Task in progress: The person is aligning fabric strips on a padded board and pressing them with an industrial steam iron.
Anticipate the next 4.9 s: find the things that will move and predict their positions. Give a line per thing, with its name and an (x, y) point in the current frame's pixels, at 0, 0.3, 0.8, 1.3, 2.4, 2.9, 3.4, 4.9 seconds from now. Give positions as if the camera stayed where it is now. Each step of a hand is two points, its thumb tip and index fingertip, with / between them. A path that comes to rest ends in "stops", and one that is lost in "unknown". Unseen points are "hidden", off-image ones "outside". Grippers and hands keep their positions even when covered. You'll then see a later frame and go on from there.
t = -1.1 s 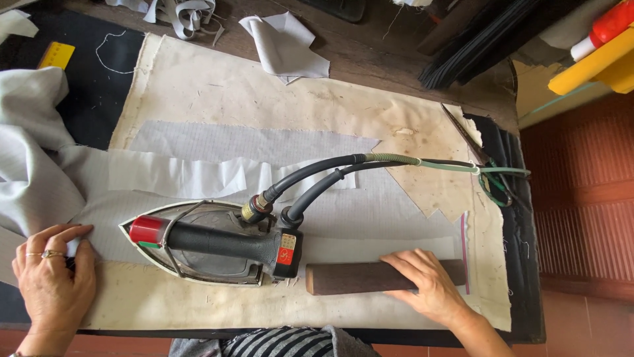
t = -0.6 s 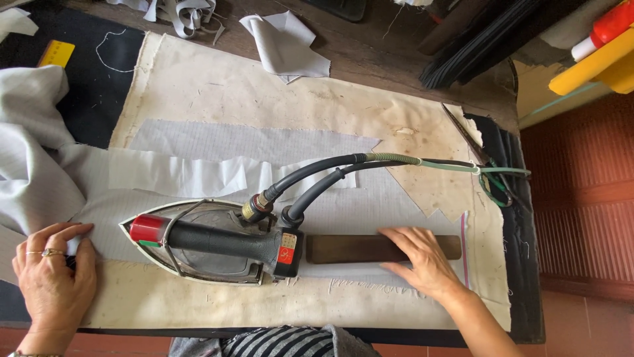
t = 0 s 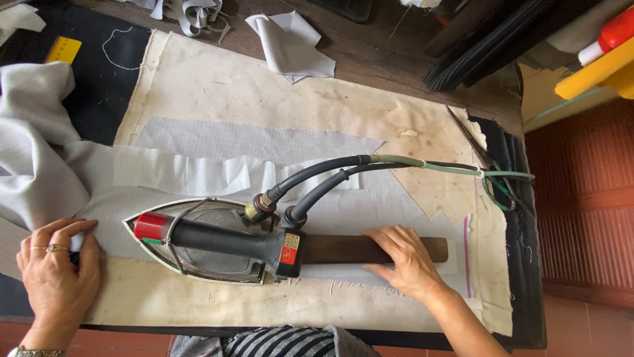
dark wooden pressing block: (371, 250) (369, 265) (370, 272) (370, 272) (377, 252) (370, 249) (368, 270) (368, 273)
left hand: (88, 239)/(91, 226) (87, 239)/(90, 226) (87, 239)/(89, 226) (87, 239)/(90, 226) (88, 240)/(90, 226) (89, 240)/(90, 225) (87, 240)/(90, 226) (114, 167)/(108, 173)
right hand: (362, 268)/(365, 234) (361, 281)/(365, 249) (364, 288)/(368, 254) (368, 288)/(371, 255) (390, 267)/(385, 236) (370, 265)/(372, 232) (369, 285)/(368, 251) (372, 177)/(366, 178)

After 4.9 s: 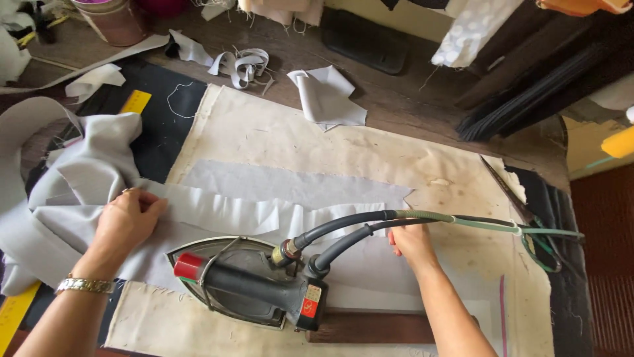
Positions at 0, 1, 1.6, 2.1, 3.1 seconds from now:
long white fabric strip: (269, 216) (277, 216) (287, 221) (283, 212) (276, 212)
left hand: (164, 202)/(158, 207) (166, 180)/(160, 187) (175, 172)/(170, 179) (164, 182)/(171, 178) (137, 188)/(148, 168)
right hand: (399, 227)/(393, 227) (402, 218)/(406, 223) (425, 234)/(428, 234) (427, 233)/(417, 233) (405, 348)/(403, 309)

